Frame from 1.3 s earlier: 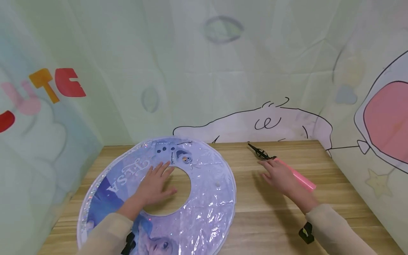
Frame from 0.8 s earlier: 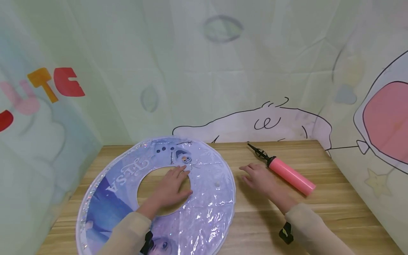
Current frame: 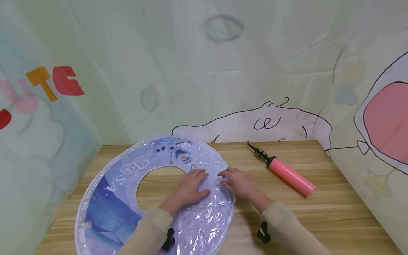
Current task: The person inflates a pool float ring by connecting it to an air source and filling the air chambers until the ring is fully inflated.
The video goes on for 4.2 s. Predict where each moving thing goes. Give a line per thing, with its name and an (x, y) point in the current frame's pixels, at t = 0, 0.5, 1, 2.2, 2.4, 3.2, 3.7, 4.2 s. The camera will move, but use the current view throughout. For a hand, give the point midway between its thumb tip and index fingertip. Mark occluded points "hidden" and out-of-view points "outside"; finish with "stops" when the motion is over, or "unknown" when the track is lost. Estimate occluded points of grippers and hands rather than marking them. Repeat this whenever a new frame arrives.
left hand: (201, 181) (205, 180) (208, 180) (210, 182) stops

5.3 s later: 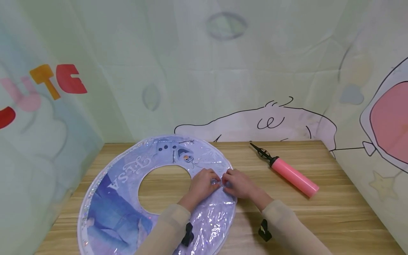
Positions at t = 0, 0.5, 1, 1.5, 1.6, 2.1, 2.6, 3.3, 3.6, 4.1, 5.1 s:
right hand: (216, 186) (216, 186) (218, 183) (231, 172) (236, 168) (256, 155) (270, 153) (276, 163) (278, 168) (276, 170) (273, 172)

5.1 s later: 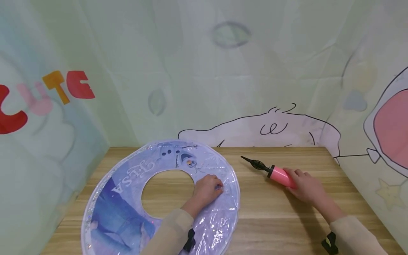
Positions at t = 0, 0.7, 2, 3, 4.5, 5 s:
pink hand air pump: (285, 178) (284, 183) (275, 188) (273, 180) stops
right hand: (277, 177) (275, 182) (268, 187) (266, 174) (264, 177) (265, 178)

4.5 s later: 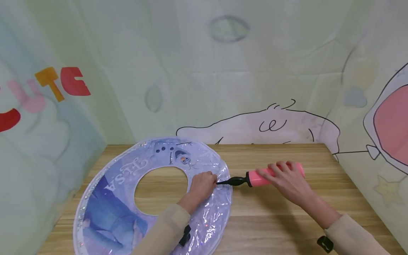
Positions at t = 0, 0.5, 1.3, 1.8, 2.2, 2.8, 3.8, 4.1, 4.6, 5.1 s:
pink hand air pump: (263, 177) (264, 178) (262, 176) (262, 177) (262, 177) (263, 178) (263, 176) (265, 176) (281, 174) (303, 171)
left hand: (208, 184) (208, 183) (207, 183) (206, 183) (207, 183) (209, 181) (231, 180) stops
right hand: (257, 174) (258, 175) (256, 172) (255, 174) (255, 175) (257, 176) (257, 174) (260, 174) (280, 171) (305, 165)

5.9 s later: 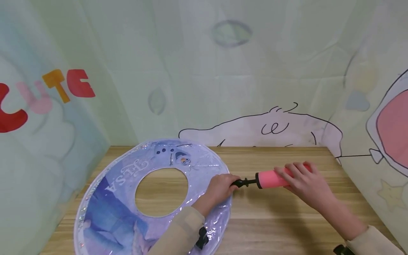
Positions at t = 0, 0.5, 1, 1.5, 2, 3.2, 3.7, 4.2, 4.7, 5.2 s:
pink hand air pump: (272, 178) (262, 180) (264, 181) (281, 178) (304, 174) (264, 183) (265, 184) (280, 182) (298, 181) (282, 180)
right hand: (271, 174) (259, 176) (262, 177) (284, 175) (308, 171) (263, 181) (264, 182) (282, 180) (302, 179) (284, 179)

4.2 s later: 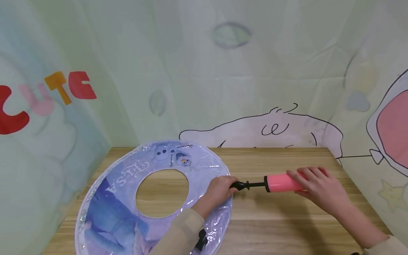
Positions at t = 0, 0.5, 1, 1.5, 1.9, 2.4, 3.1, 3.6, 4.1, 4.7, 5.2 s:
pink hand air pump: (280, 183) (298, 181) (282, 181) (267, 182) (263, 182) (269, 183) (292, 181) (306, 179) (281, 179) (263, 180) (264, 184)
right hand: (283, 181) (302, 179) (284, 179) (264, 178) (261, 181) (270, 182) (295, 179) (311, 178) (281, 176) (262, 178) (264, 183)

